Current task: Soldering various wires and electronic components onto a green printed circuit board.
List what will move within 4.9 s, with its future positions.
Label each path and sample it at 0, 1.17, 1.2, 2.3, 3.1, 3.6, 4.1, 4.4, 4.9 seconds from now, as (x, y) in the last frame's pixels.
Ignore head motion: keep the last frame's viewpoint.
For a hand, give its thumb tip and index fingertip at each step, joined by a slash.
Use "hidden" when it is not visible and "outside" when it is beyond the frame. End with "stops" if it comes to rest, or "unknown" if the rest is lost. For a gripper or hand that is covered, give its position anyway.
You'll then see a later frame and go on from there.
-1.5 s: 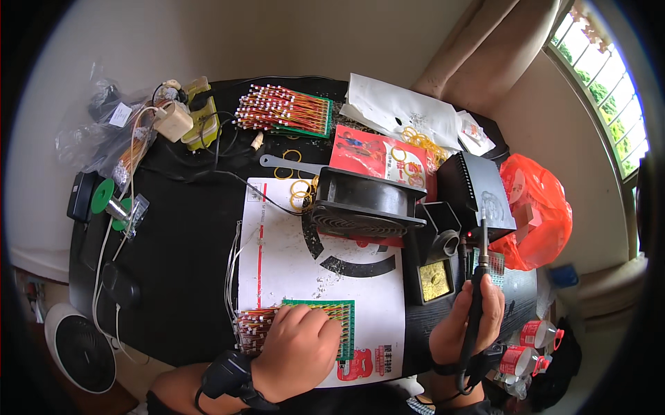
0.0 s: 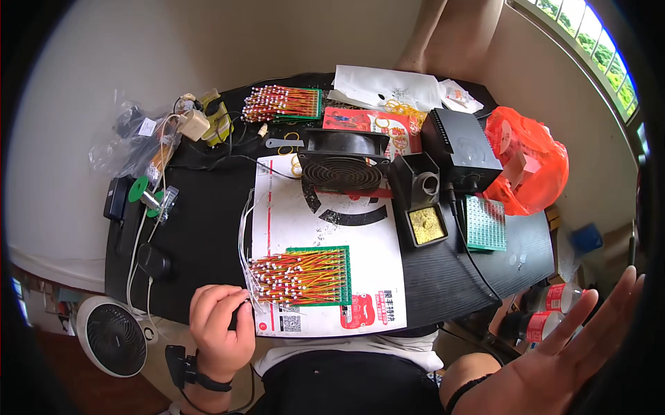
black soldering iron: hidden (488, 248) (489, 249) (493, 243) (475, 255) (479, 248) (486, 244) (485, 241) (482, 247)
bunch of silver solder strands: (243, 239) (194, 207) (190, 206) (186, 220) stops
green circuit board with wires: (306, 277) (306, 277) (306, 277) (323, 282) (327, 284) (318, 284) (310, 287) (310, 287) (319, 288)
left hand: (244, 305)/(244, 294) (188, 238)/(188, 230) (195, 247)/(192, 236) (331, 315)/(340, 270) (334, 314)/(332, 284) (309, 306)/(316, 292) (355, 410)/(365, 387) (396, 391)/(404, 361) (318, 326)/(325, 285)

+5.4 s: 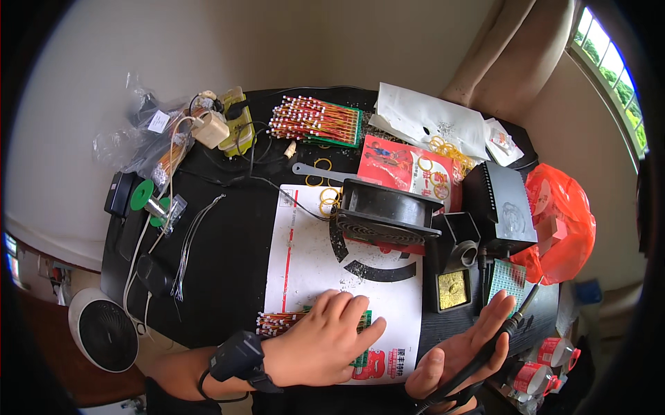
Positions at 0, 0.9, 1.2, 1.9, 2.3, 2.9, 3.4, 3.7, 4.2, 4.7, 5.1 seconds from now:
black soldering iron: (502, 335) (502, 328) (502, 330) (503, 329) (508, 334) (498, 335) (496, 332) (495, 329) (495, 322) (501, 330) (509, 357)
green circuit board with wires: (324, 334) (180, 237) (222, 248) (136, 241) (171, 259) (341, 322) (349, 326) stops
bundle of red and yellow wires with white connectors: hidden hidden hidden hidden hidden hidden hidden hidden hidden (127, 125) (163, 238)
clear plastic bag of wires: (143, 138) (143, 138) (143, 138) (143, 138) (143, 138) (143, 138) (137, 135) (153, 138) (163, 135) (142, 134) (142, 134)
left hand: (348, 361)/(378, 322) (181, 261)/(156, 210) (233, 279)/(225, 234) (126, 304)/(59, 196) (203, 318)/(122, 208) (378, 355)/(406, 317) (116, 156)/(117, 147) (129, 143)/(137, 138) (181, 130)/(177, 132) (127, 125)/(120, 129) (137, 229)/(171, 209)
right hand: (439, 356)/(513, 330) (432, 348)/(501, 322) (433, 350)/(504, 327) (431, 348)/(500, 324) (436, 348)/(505, 325) (443, 339)/(500, 318) (435, 341)/(501, 320) (437, 335)/(500, 314) (436, 333)/(496, 311) (432, 342)/(496, 320) (453, 377)/(492, 365)

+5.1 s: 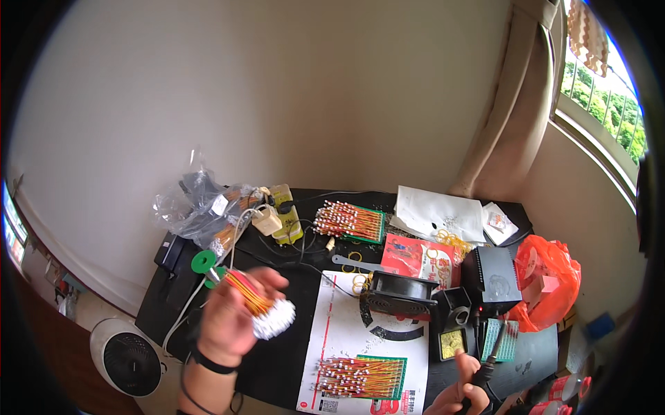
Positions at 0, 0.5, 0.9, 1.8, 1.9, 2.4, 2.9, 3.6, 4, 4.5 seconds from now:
black soldering iron: (485, 371) (413, 369) (407, 375) (403, 384) (402, 385) (450, 368) (480, 353) (467, 324) stops
bundle of red and yellow wires with white connectors: (253, 299) (364, 373) (364, 375) (371, 376) (372, 377) (354, 370) (331, 351) (346, 366) (360, 373) (375, 377)
yellow rubber band: (256, 302) (363, 377) (360, 384) (370, 379) (371, 379) (352, 375) (332, 356) (346, 375) (355, 383) (371, 378)
left hand: (236, 291)/(257, 281) (364, 360)/(383, 361) (370, 398)/(387, 361) (363, 397)/(386, 360) (363, 396)/(387, 360) (354, 387)/(367, 370) (343, 362)/(346, 354) (362, 386)/(363, 377) (368, 397)/(376, 371) (367, 377)/(377, 345)
right hand: (451, 399)/(478, 384) (373, 385)/(387, 382) (365, 404)/(378, 394) (372, 395)/(381, 401) (372, 398)/(381, 403) (397, 403)/(417, 380) (502, 369)/(481, 347) (401, 383)/(407, 374) (361, 388)/(366, 375) (357, 391)/(373, 365)

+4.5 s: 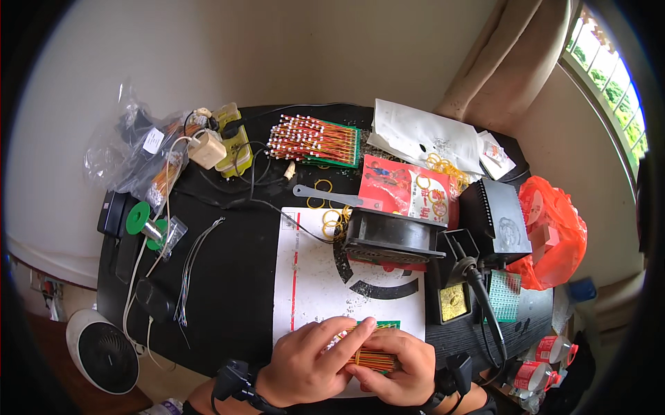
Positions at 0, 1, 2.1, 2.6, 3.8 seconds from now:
left hand: (354, 353)/(365, 318) (345, 344)/(349, 332) (352, 350)/(360, 343) (332, 345)/(336, 346) (347, 334)/(353, 326)
right hand: (343, 373)/(360, 340) (342, 370)/(349, 347) (348, 369)/(357, 352) (350, 377)/(367, 359) (342, 363)/(351, 346)

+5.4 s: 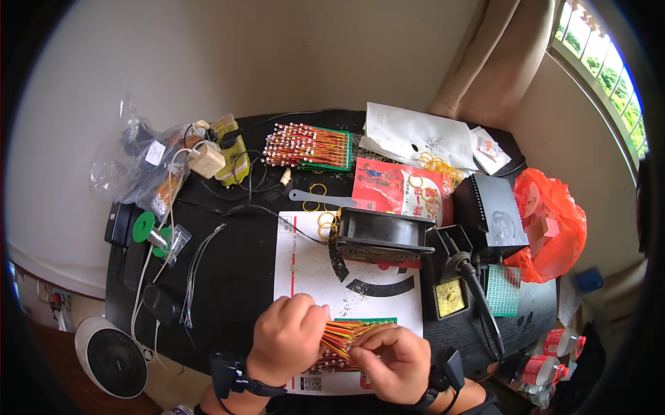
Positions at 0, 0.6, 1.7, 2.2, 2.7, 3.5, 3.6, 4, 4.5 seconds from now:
bundle of red and yellow wires with white connectors: (335, 335) (264, 238) (284, 236) (273, 246) stops
yellow rubber band: (355, 348) (371, 329) (500, 267) hidden hidden hidden hidden hidden hidden
white and black pedestal fan: (111, 358) (111, 358) (111, 358) (111, 358) (111, 358) (111, 358) (111, 358) (111, 358) (123, 375)
left hand: (322, 313)/(311, 322) (266, 245)/(257, 241) (299, 256)/(273, 228) (288, 278)/(250, 235) (168, 373)/(171, 370) (152, 359)/(156, 352) (150, 359)/(153, 352) (152, 360)/(156, 354) (160, 370)/(162, 366)
right hand: (360, 350)/(370, 346) (367, 332)/(379, 328) (495, 274)/(510, 275) (464, 173)/(464, 157) outside/(501, 394) (425, 366)/(425, 356) (420, 366)/(420, 356) stops

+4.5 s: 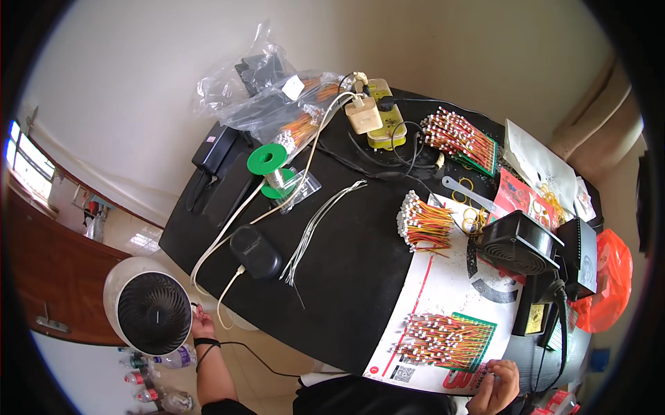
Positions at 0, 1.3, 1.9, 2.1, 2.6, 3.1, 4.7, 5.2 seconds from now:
white and black pedestal fan: (149, 307) (150, 317) (145, 322) (143, 324) (145, 324) (146, 322) hidden outside
left hand: (187, 310)/(191, 306) (188, 319)/(192, 317) (185, 324)/(193, 323) (204, 338)/(209, 342) (115, 323)/(93, 296) (113, 316)/(103, 291) unknown
right hand: (492, 373)/(494, 365) (495, 370)/(494, 362) (495, 374)/(496, 364) (494, 374)/(494, 364) (490, 375)/(491, 366) (490, 375)/(493, 367) (474, 368)/(488, 364) (473, 370)/(486, 367)

